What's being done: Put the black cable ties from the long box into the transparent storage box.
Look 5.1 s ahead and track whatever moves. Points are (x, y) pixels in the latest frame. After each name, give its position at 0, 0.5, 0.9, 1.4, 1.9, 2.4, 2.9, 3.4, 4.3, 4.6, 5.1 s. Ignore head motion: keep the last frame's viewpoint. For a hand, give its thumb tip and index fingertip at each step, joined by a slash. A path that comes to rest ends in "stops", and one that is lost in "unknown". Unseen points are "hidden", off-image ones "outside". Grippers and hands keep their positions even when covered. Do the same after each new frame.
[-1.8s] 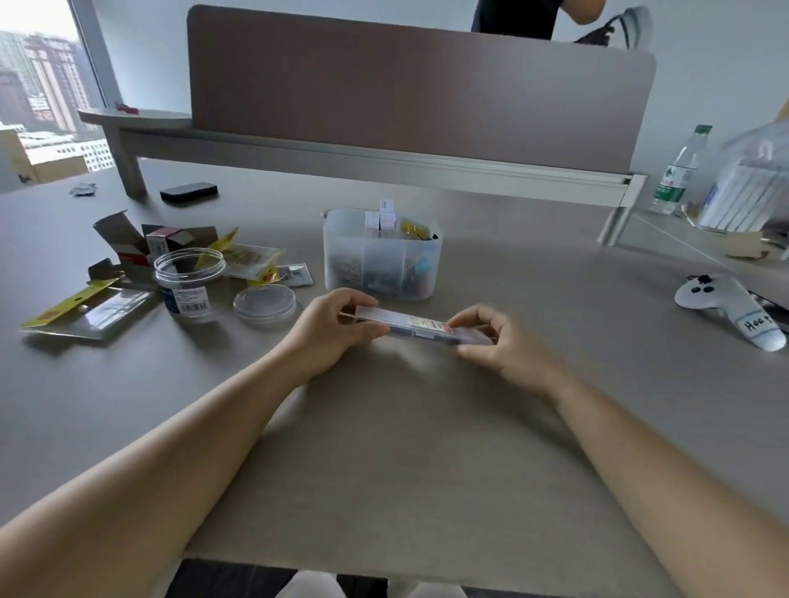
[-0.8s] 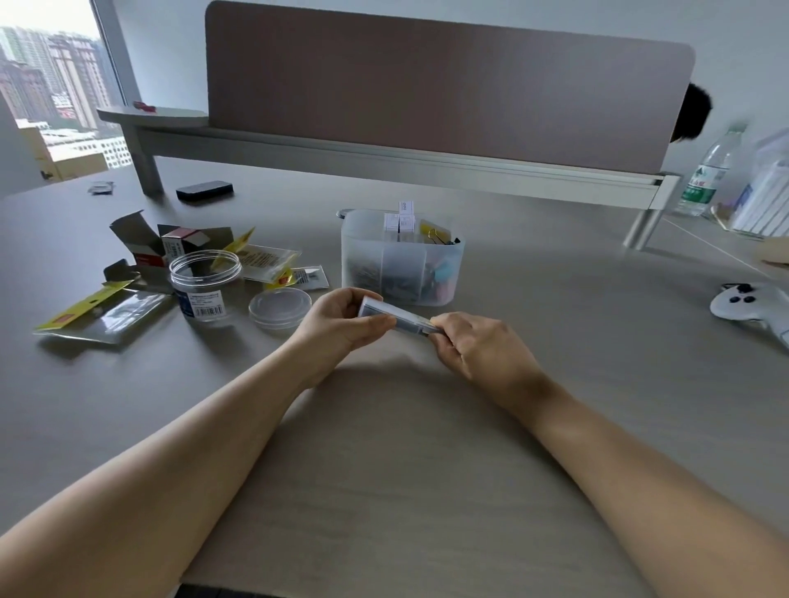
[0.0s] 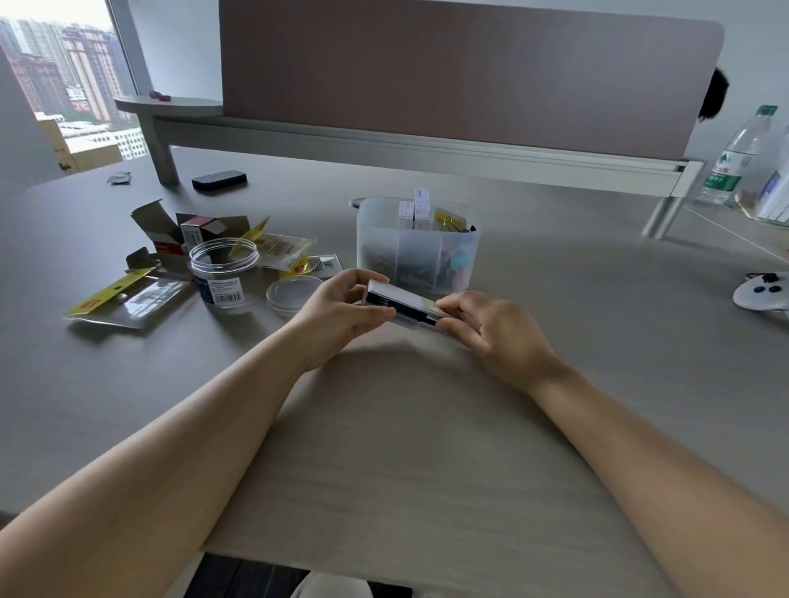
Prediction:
long clear plastic box: (415, 309) (406, 308) (405, 306) (402, 297) (404, 291) (404, 295) (405, 295) (409, 296) (412, 303) (411, 301) (397, 291)
bundle of black cable ties: (404, 309) (392, 316) (392, 315) (394, 310) (397, 309) (395, 314) (403, 311) (408, 306) (403, 301) (406, 294) (422, 195)
left hand: (392, 311)/(393, 280) (370, 323)/(365, 250) (365, 322)/(366, 255) (372, 320)/(369, 249) (373, 314)/(367, 245) (371, 319)/(368, 251) (364, 325)/(372, 253) (357, 326)/(373, 261) (355, 328)/(374, 265) (354, 321)/(373, 265) (346, 311)/(359, 258)
right hand: (434, 313)/(431, 300) (427, 268)/(433, 278) (436, 269)/(447, 258) (401, 326)/(408, 298) (396, 322)/(401, 295) (397, 326)/(397, 304) (402, 326)/(401, 304) (405, 329)/(412, 318) (407, 332)/(413, 324) (403, 319)/(408, 316) (400, 198)/(396, 219)

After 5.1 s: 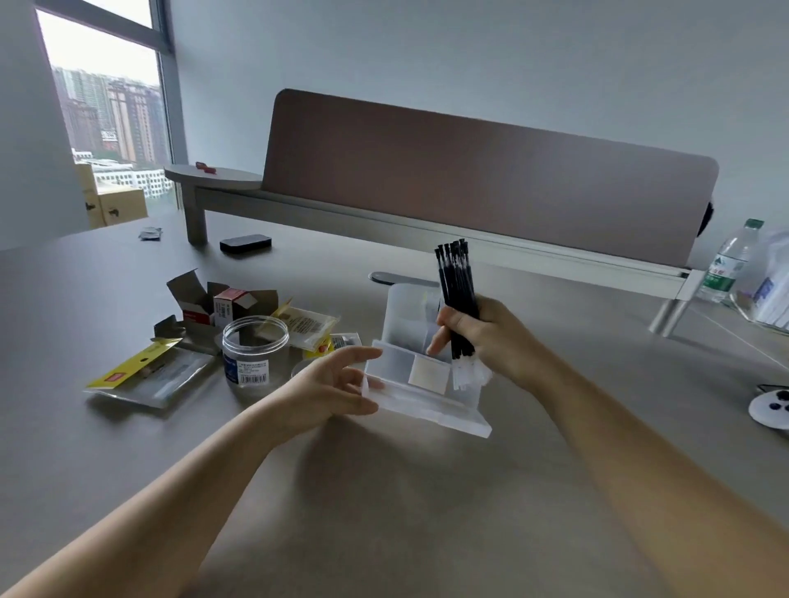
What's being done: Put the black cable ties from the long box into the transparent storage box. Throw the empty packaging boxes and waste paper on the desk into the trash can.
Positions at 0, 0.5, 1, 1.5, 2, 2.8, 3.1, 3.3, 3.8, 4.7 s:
long clear plastic box: (425, 390) (433, 412) (433, 424) (431, 422) (430, 420) (422, 409) (408, 393) (391, 393) (329, 417) (197, 358)
bundle of black cable ties: (459, 302) (437, 232) (408, 246) (407, 264) (405, 280) (411, 299) stops
left hand: (373, 408)/(388, 352) (363, 400)/(379, 346) (361, 403)/(374, 351) (365, 405)/(375, 355) (362, 401)/(374, 352) (358, 403)/(371, 345) (353, 410)/(365, 351) (345, 434)/(349, 378) (267, 491)/(261, 450) (146, 410)/(123, 364)
right hand: (437, 303)/(433, 324) (420, 229)/(420, 241) (394, 244)/(394, 254) (390, 267)/(390, 278) (388, 287)/(385, 277) (405, 301)/(406, 254) (434, 323)/(444, 275) (439, 394)/(445, 340) (359, 463)/(362, 405) (294, 381)/(329, 338)

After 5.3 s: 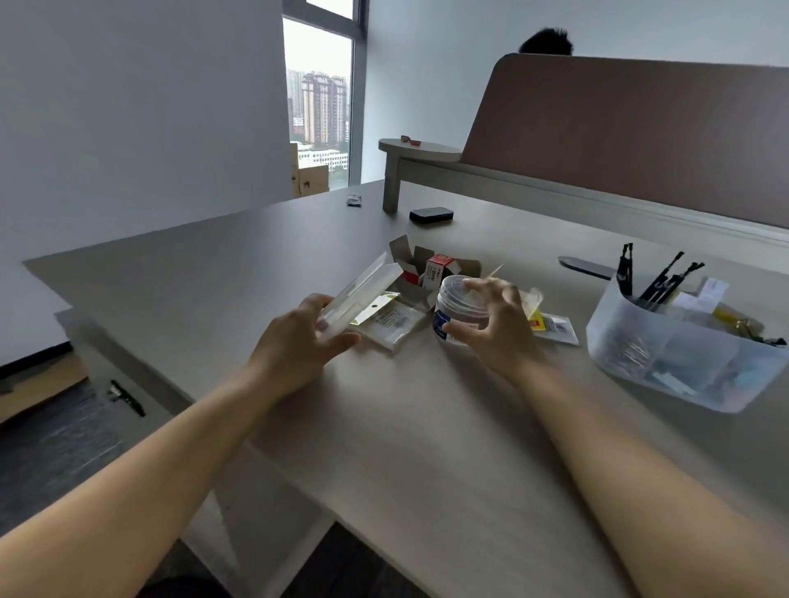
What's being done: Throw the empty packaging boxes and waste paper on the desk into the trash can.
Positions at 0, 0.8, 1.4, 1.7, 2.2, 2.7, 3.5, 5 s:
long clear plastic box: (359, 297) (99, 400) (59, 573) outside outside stops
round clear jar lid: (466, 293) (93, 450) (86, 592) outside outside stops
clear jar with blue label: (461, 318) (151, 466) (146, 582) outside outside stops
large clear packet with yellow header: (388, 319) (388, 319) (388, 319) (388, 319) (388, 319) (388, 319) (388, 319) (370, 356)
clear packet with yellow header: (524, 300) (524, 300) (524, 300) (524, 300) (524, 300) (524, 300) (524, 300) (487, 327)
small barcode packet with yellow header: (552, 327) (552, 327) (552, 327) (552, 327) (552, 327) (552, 327) (552, 327) (506, 348)
left hand: (356, 325)/(337, 291) outside outside outside outside outside (394, 343)/(371, 291) (369, 348)/(352, 316)
right hand: (443, 321)/(460, 277) (45, 555)/(79, 411) outside/(45, 593) outside outside (86, 563)/(92, 497) (470, 336)/(490, 292) (490, 363)/(499, 349)

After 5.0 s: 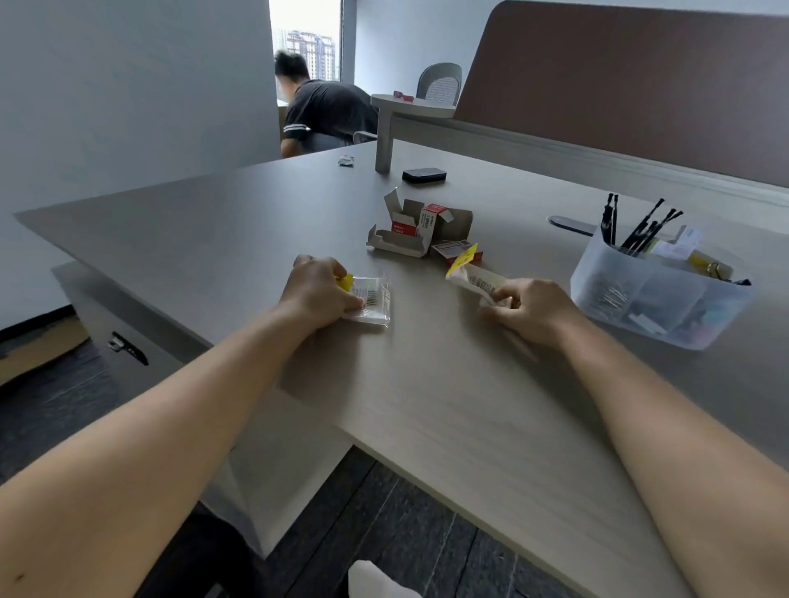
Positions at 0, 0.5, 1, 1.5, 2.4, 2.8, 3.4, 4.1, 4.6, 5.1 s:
large clear packet with yellow header: (364, 298) (363, 309) (281, 328) outside outside outside stops
clear packet with yellow header: (476, 277) (471, 280) (411, 263) (94, 381) (218, 596) outside stops
small barcode packet with yellow header: (493, 293) (484, 300) (422, 284) outside outside outside stops
open red and white carton with raised flap: (404, 216) (404, 216) (404, 216) (404, 216) (404, 216) (404, 216) (404, 216) (404, 216) (393, 205) (304, 194)
open red, white and black carton: (444, 223) (444, 223) (444, 223) (444, 223) (444, 223) (444, 223) (444, 223) (444, 223) (445, 211) (395, 210)
small shallow open carton: (397, 242) (397, 242) (397, 242) (397, 242) (397, 242) (397, 242) (397, 242) (397, 242) (385, 229) (297, 219)
small flat red box: (454, 250) (454, 250) (454, 250) (454, 250) (454, 250) (454, 250) (454, 250) (454, 250) (457, 234) (408, 236)
left hand: (363, 293)/(345, 265) (361, 299)/(346, 270) (277, 310)/(263, 276) outside outside outside/(25, 567) (231, 294)/(222, 257) (415, 262)/(417, 199) (396, 238)/(381, 217) (312, 225)/(291, 206)
right hand: (477, 306)/(486, 296) (492, 316)/(489, 294) (441, 263)/(443, 270) (43, 452)/(42, 451) outside/(173, 583) (118, 573)/(134, 527) (350, 293)/(357, 260) (429, 260)/(463, 193) (435, 245)/(462, 218) (382, 250)/(410, 226)

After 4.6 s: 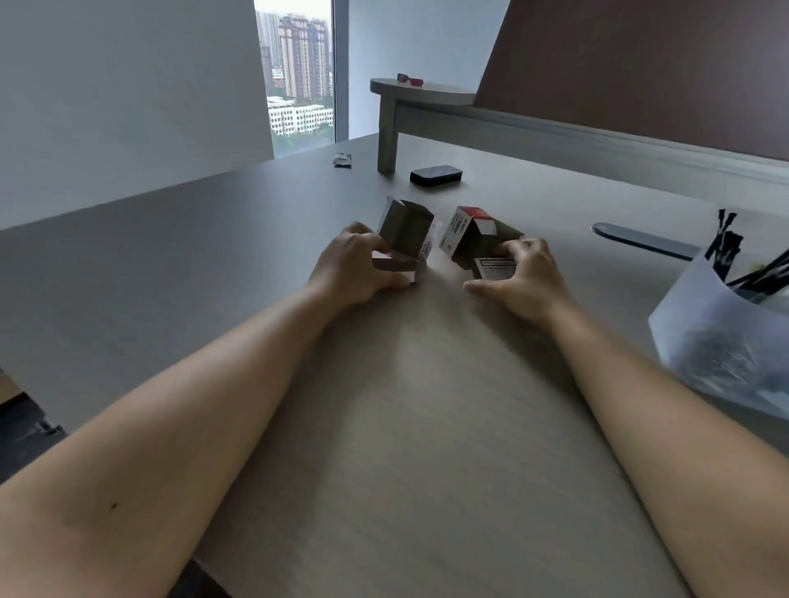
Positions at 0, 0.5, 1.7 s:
open red and white carton with raised flap: (406, 228) (281, 229) outside
open red, white and black carton: (476, 235) (414, 245) outside
small shallow open carton: (397, 264) (273, 269) outside
small flat red box: (496, 269) (439, 286) outside
left hand: (410, 272)/(390, 242) (295, 273)/(265, 243) outside
right hand: (462, 280)/(495, 239) (396, 301)/(432, 260) outside

